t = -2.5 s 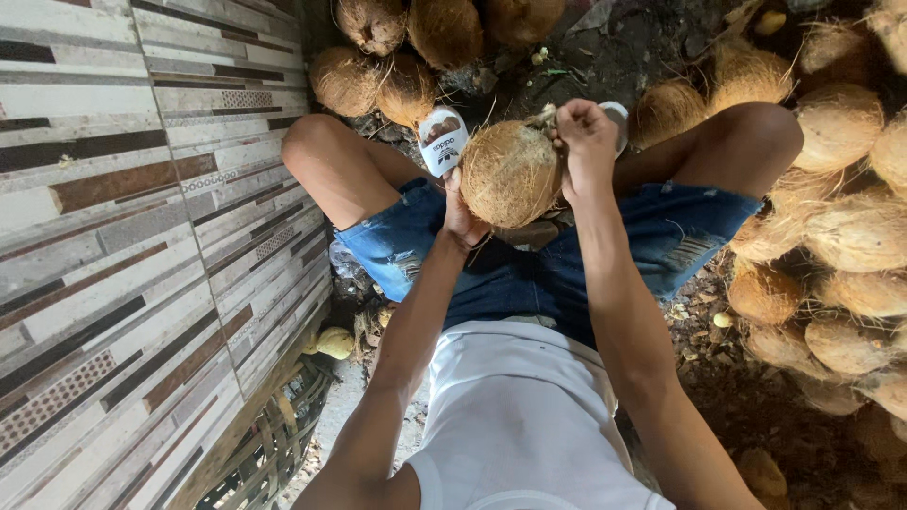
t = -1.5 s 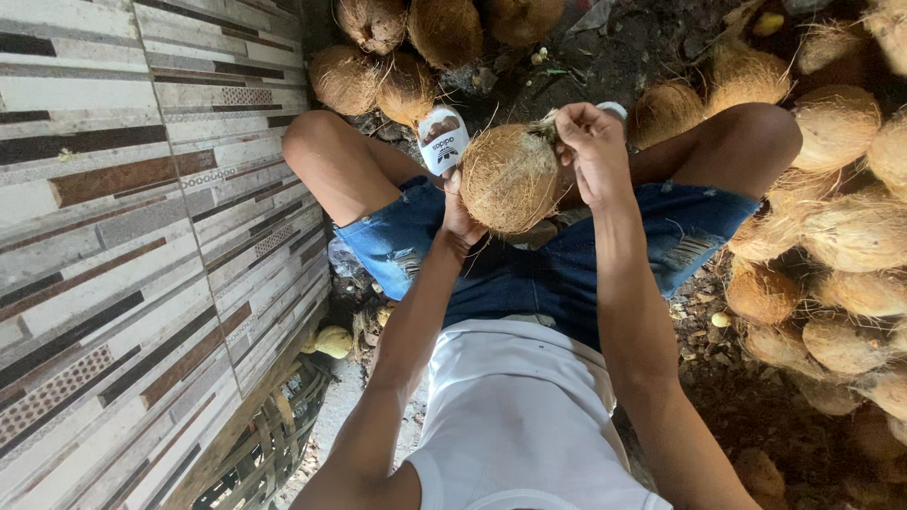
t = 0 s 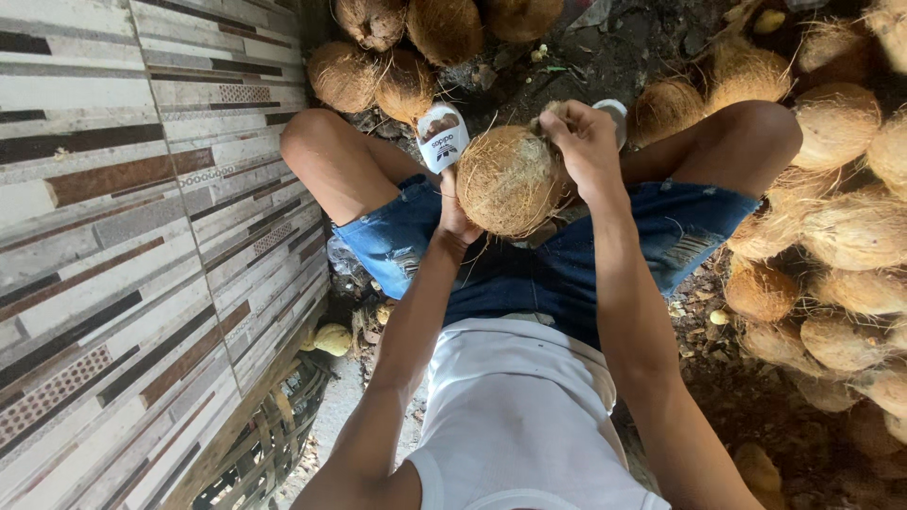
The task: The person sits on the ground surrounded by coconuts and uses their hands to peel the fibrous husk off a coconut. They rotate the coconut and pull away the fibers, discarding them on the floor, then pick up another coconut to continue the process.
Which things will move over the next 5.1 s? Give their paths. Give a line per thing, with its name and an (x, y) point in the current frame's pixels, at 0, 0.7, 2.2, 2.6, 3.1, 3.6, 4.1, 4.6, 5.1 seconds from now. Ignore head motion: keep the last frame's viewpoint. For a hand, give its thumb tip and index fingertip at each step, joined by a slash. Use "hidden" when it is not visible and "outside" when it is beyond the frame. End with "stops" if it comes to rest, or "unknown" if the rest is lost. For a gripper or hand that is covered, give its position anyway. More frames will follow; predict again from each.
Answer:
round peeled coconut: (509, 180) (511, 188) (506, 176) (507, 179) (504, 183) (506, 201) (493, 205) (485, 187) (479, 150)
small tuft of husk fibers: (544, 120) hidden hidden hidden (536, 57) outside outside hidden hidden
left hand: (443, 155)/(486, 150) (455, 159)/(497, 157) (446, 166)/(477, 148) (444, 165)/(477, 145) (430, 145)/(474, 136) (442, 157)/(475, 144) (432, 163)/(466, 151) (419, 156)/(459, 142) (422, 146)/(449, 137)
right hand: (540, 116)/(538, 132) (540, 122)/(554, 141) (564, 86)/(584, 124) (578, 73)/(593, 103) (523, 63)/(519, 66) outside outside (519, 46)/(495, 50) (486, 113)/(483, 89)

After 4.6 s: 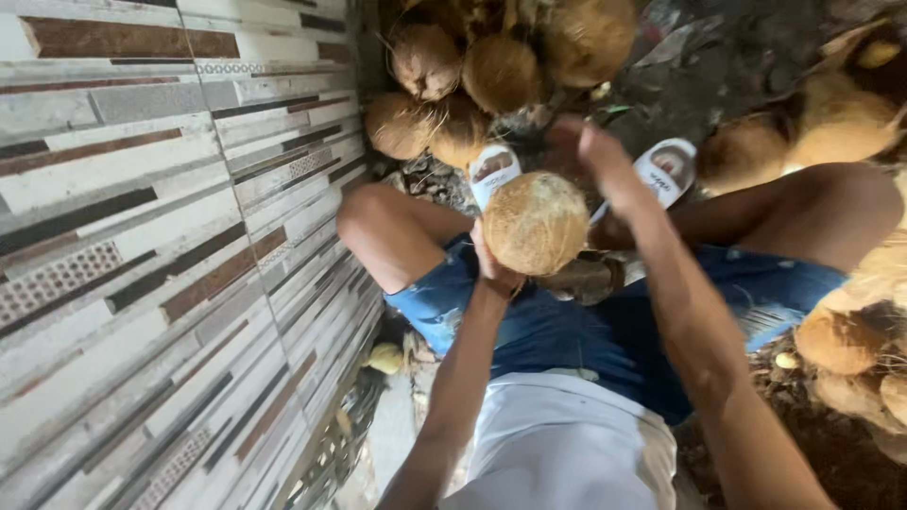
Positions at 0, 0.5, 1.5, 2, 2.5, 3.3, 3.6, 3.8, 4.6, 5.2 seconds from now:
round peeled coconut: (536, 224) (529, 218) (381, 88) (436, 98) (444, 101) (462, 105) stops
left hand: (474, 222)/(513, 203) (477, 217)/(503, 197) (415, 95)/(334, 76) (476, 141)/(434, 68) (486, 137)/(444, 65) (499, 209)/(494, 200) (547, 212)/(541, 192) (604, 209)/(598, 206) (557, 248)/(552, 240) (588, 247)/(576, 250)
right hand: (582, 141)/(554, 127) (545, 216)/(542, 179) (574, 226)/(565, 213) (569, 227)/(561, 216) (569, 226)/(561, 212) (607, 227)/(599, 211) (674, 161)/(666, 148) (774, 76)/(767, 72) outside outside

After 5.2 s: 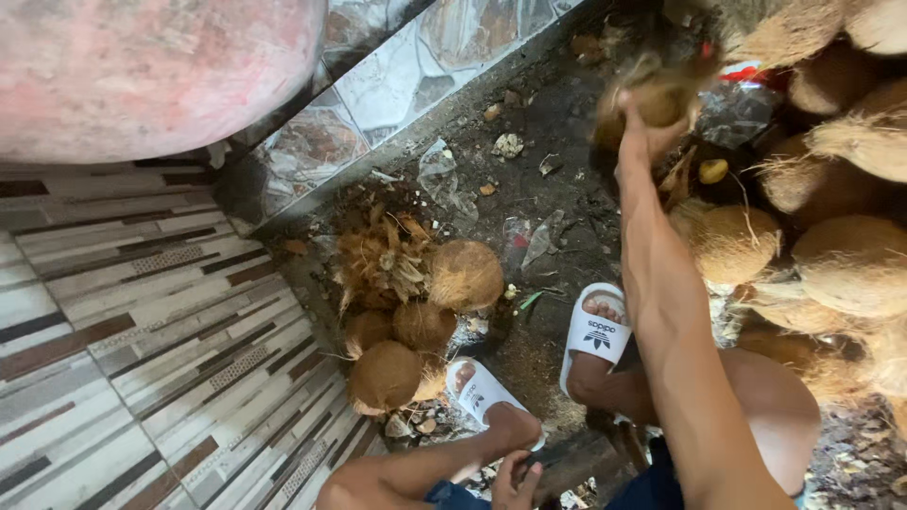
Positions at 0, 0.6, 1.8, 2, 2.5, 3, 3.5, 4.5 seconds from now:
coconut with shaggy pointed husk: (652, 102) (591, 307) outside outside outside outside outside outside
left hand: (541, 438)/(540, 437) (530, 472)/(533, 476) outside/(472, 456) (455, 494)/(498, 424) (473, 465)/(484, 415) (482, 455)/(491, 413) (456, 456)/(495, 422) outside/(474, 448)
right hand: (623, 86)/(702, 100) (596, 249)/(646, 256) (572, 430)/(580, 380) (575, 460)/(556, 396) (525, 497)/(517, 447) (567, 425)/(559, 430) (520, 462)/(517, 463) (498, 489)/(532, 484)

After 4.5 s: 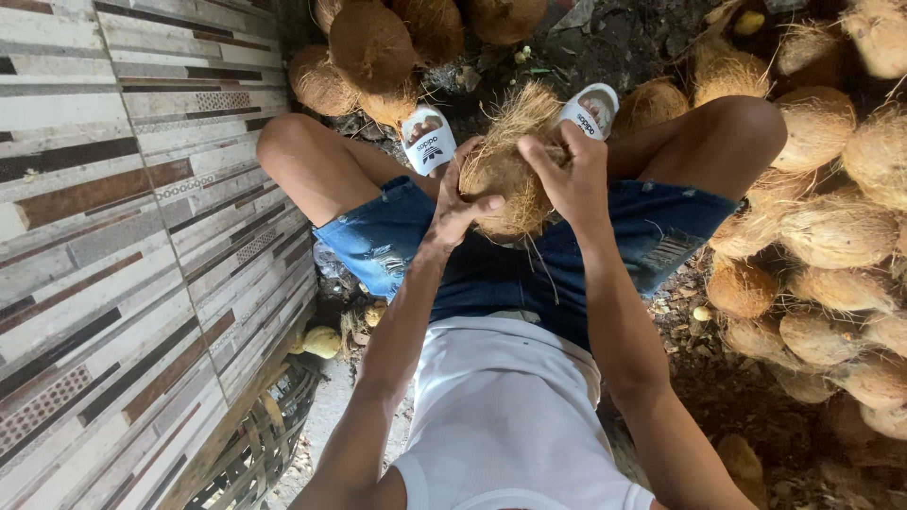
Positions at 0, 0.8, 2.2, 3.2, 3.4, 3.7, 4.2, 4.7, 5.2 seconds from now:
left hand: (504, 207)/(476, 140) (499, 208)/(472, 140) (502, 197)/(479, 137) (510, 196)/(483, 136) (511, 194)/(483, 136) (487, 191)/(473, 133) (498, 200)/(480, 157) (489, 192)/(475, 149) (481, 199)/(468, 142)
right hand: (524, 149)/(546, 166) (519, 148)/(535, 170) (520, 142)/(545, 182) (534, 143)/(554, 182) (549, 135)/(552, 179) (555, 132)/(552, 172) (553, 135)/(560, 178) (572, 139)/(576, 176) (543, 134)/(565, 179)

